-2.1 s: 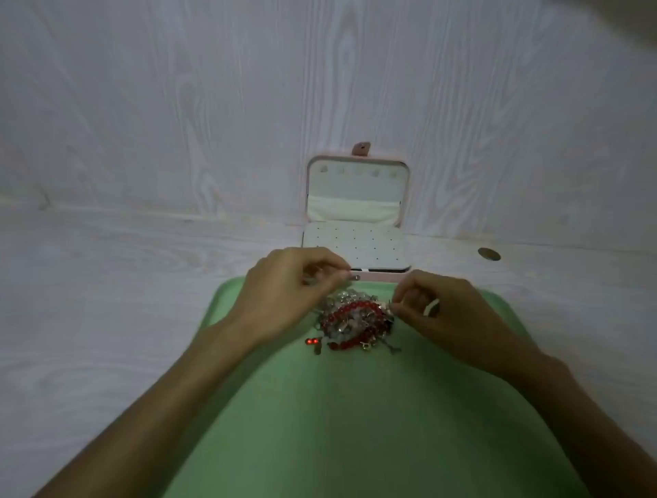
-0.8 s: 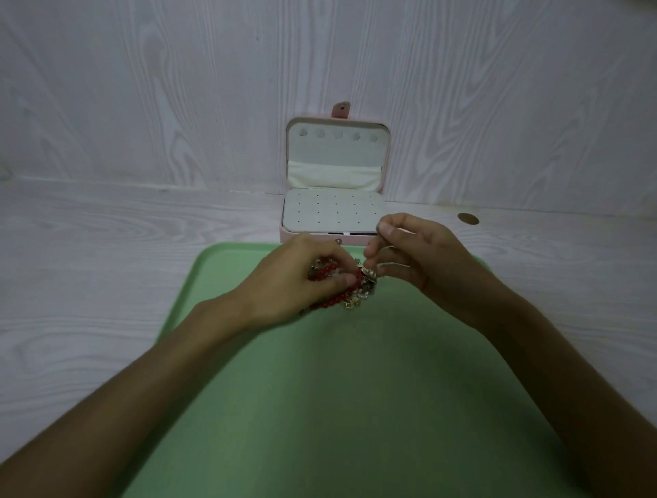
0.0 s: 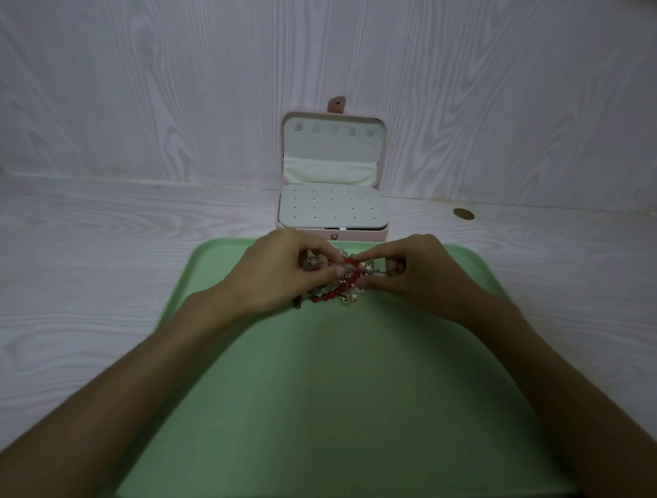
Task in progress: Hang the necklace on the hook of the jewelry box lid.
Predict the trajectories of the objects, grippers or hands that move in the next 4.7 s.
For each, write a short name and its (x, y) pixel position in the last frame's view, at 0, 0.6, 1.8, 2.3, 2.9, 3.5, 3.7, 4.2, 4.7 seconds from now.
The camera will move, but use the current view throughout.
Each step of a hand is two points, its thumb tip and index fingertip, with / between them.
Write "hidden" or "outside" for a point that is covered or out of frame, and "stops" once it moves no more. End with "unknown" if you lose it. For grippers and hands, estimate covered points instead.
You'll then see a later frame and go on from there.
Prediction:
thin silver pendant necklace: hidden hidden (310, 233) (386, 291) (363, 243) (336, 184) (339, 190) (335, 195) (332, 143)
left hand: (346, 267)/(347, 266) (356, 279)/(355, 255) (294, 202)/(301, 210) (329, 195)/(338, 207) (326, 185)/(328, 199) (307, 241)/(308, 234) (304, 246)/(306, 246) (301, 179)/(299, 191) (303, 132)/(305, 144)
right hand: (356, 282)/(349, 254) (355, 248)/(352, 252) (375, 234)/(364, 236) (379, 256)/(366, 252) (332, 225)/(324, 244) (416, 101)/(451, 130) (404, 111)/(457, 131) (383, 193)/(389, 205) (362, 92)/(355, 110)

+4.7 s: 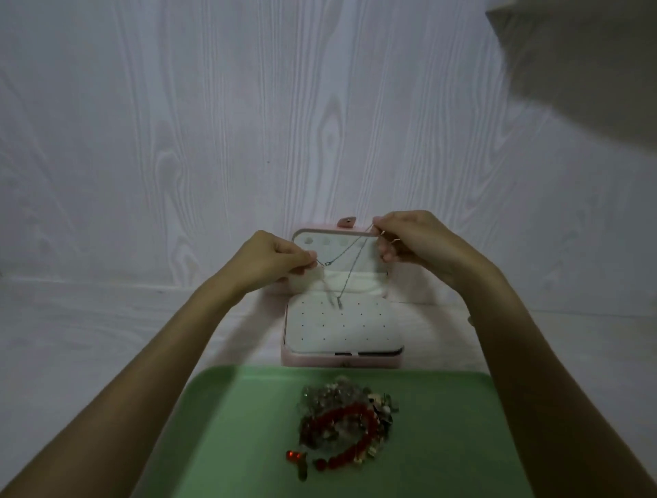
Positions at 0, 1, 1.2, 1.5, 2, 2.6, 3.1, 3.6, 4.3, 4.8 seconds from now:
thin silver pendant necklace: (344, 265) (341, 256) (341, 266) (338, 269) (340, 264) (327, 258) (323, 258) (320, 262) (316, 277) (312, 267)
left hand: (314, 253)/(316, 263) (327, 258)/(333, 256) (302, 267)/(314, 274) (307, 268)/(315, 267) (321, 259)/(319, 261) (312, 253)/(303, 264) (314, 255)/(312, 264) (315, 248)/(296, 255) (320, 254)/(319, 251) (307, 232)/(302, 238)
right hand: (373, 219)/(367, 235) (354, 208)/(348, 227) (355, 231)/(355, 248) (348, 240)/(351, 259) (351, 238)/(352, 256) (332, 232)/(335, 245) (323, 236)/(329, 239) (327, 259)/(322, 247) (325, 243)/(321, 246) (319, 238)/(325, 240)

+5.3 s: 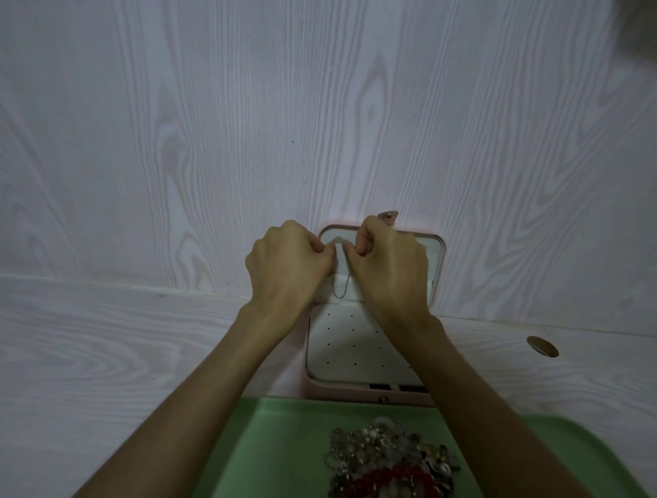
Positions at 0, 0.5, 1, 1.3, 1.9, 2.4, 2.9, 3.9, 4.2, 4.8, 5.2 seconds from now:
thin silver pendant necklace: (341, 274) (336, 265) (336, 265) (336, 258) stops
silver chain necklace: hidden hidden hidden hidden hidden hidden hidden hidden hidden (331, 434) (353, 393)
red bead bracelet: (388, 483) (388, 483) (388, 483) (388, 483) (388, 483) (388, 483) (388, 483) outside stops
left hand: (331, 238)/(327, 257) (307, 286)/(301, 286) (328, 262)/(315, 258) (329, 260)/(314, 260) (325, 267)/(317, 265) (329, 263)/(316, 267) (336, 349)/(328, 338) (350, 446)/(351, 420) (338, 439)/(333, 437) (332, 399)/(334, 393) (352, 418)/(352, 389)
right hand: (348, 237)/(360, 249) (350, 270)/(359, 264) (334, 277)/(344, 277) (344, 253)/(341, 250) (351, 271)/(340, 266) (345, 265)/(336, 259) (404, 333)/(393, 334) outside/(398, 484) (360, 427)/(347, 420) (346, 416)/(337, 408) (383, 370)/(369, 382)

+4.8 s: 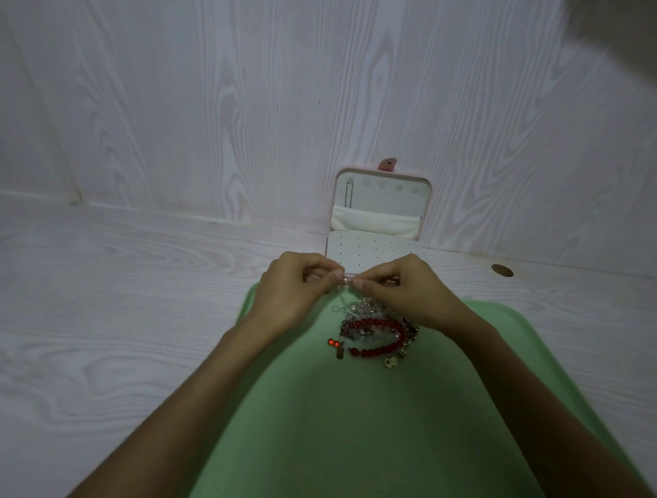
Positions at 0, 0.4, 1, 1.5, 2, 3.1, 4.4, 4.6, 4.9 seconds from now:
silver chain necklace: (343, 293) (358, 267) (363, 294) (350, 243) (372, 226) (412, 228) (390, 199) (389, 197) (381, 208)
left hand: (344, 271)/(345, 270) (357, 276)/(357, 266) (339, 306)/(336, 292) (341, 234)/(341, 238) (329, 219)/(338, 232) (396, 291)/(398, 304) (375, 194)/(376, 199) (374, 198)/(377, 203) (369, 201)/(366, 195)
right hand: (353, 280)/(347, 280) (377, 255)/(368, 263) (379, 302)/(379, 291) (403, 260)/(399, 253) (426, 197)/(416, 222) (451, 139)/(440, 162) (403, 166)/(396, 174) (404, 168)/(397, 177) (398, 170)/(392, 177)

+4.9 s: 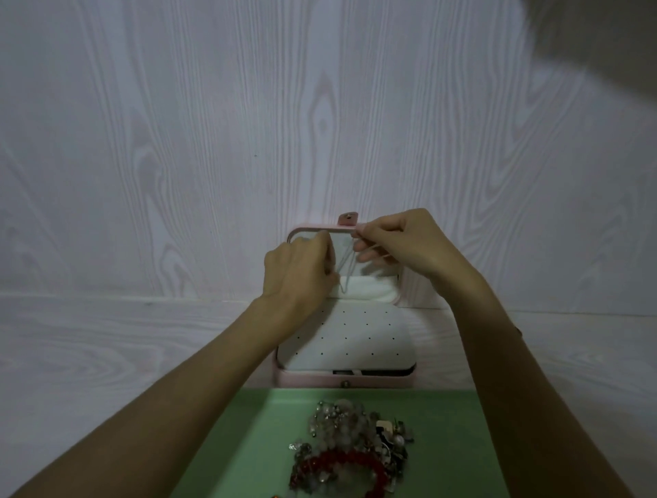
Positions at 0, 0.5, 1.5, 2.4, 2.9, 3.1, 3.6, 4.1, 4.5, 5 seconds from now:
silver chain necklace: (346, 272) (339, 268) (338, 261) (334, 265) (326, 262) stops
left hand: (333, 263)/(328, 255) (322, 266)/(320, 263) (332, 267)/(328, 265) (331, 261)/(329, 247) (320, 242)/(319, 246) (317, 232)/(318, 242) (317, 232)/(306, 235) (326, 247)/(313, 245) (319, 273)/(319, 262) (325, 284)/(325, 272)
right hand: (359, 227)/(353, 235) (354, 218)/(346, 218) (349, 218)/(343, 217) (337, 248)/(331, 252) (336, 243)/(335, 251) (337, 228)/(337, 244) (334, 234)/(341, 246) (324, 255)/(345, 272) (324, 274)/(335, 270) (343, 268)/(339, 266)

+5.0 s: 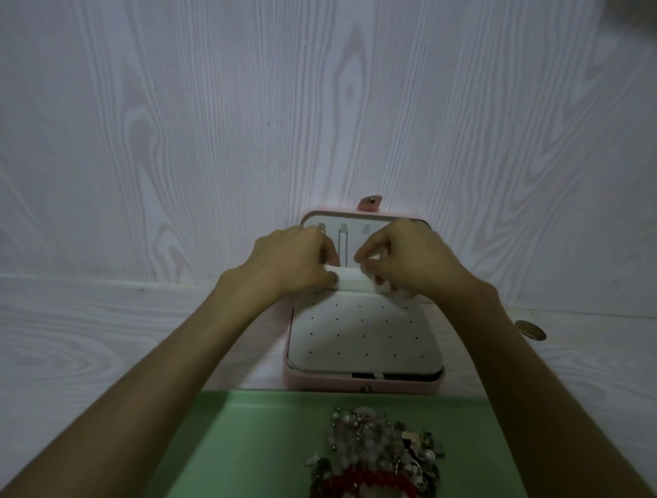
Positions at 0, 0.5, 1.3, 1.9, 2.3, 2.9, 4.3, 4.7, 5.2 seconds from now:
red bead bracelet: (366, 485) (366, 485) (366, 485) (366, 485) (366, 485) outside outside outside outside
left hand: (339, 275)/(338, 262) (334, 250)/(325, 251) (338, 429)/(351, 418) (359, 470)/(353, 427) (332, 449)/(334, 434) outside outside outside outside/(335, 474)
right hand: (360, 258)/(354, 256) (369, 276)/(358, 268) (423, 426)/(400, 413) (441, 421)/(414, 402) (423, 438)/(411, 404) (395, 413)/(380, 411) (323, 463)/(298, 442) (311, 479)/(293, 482) (324, 446)/(319, 458)

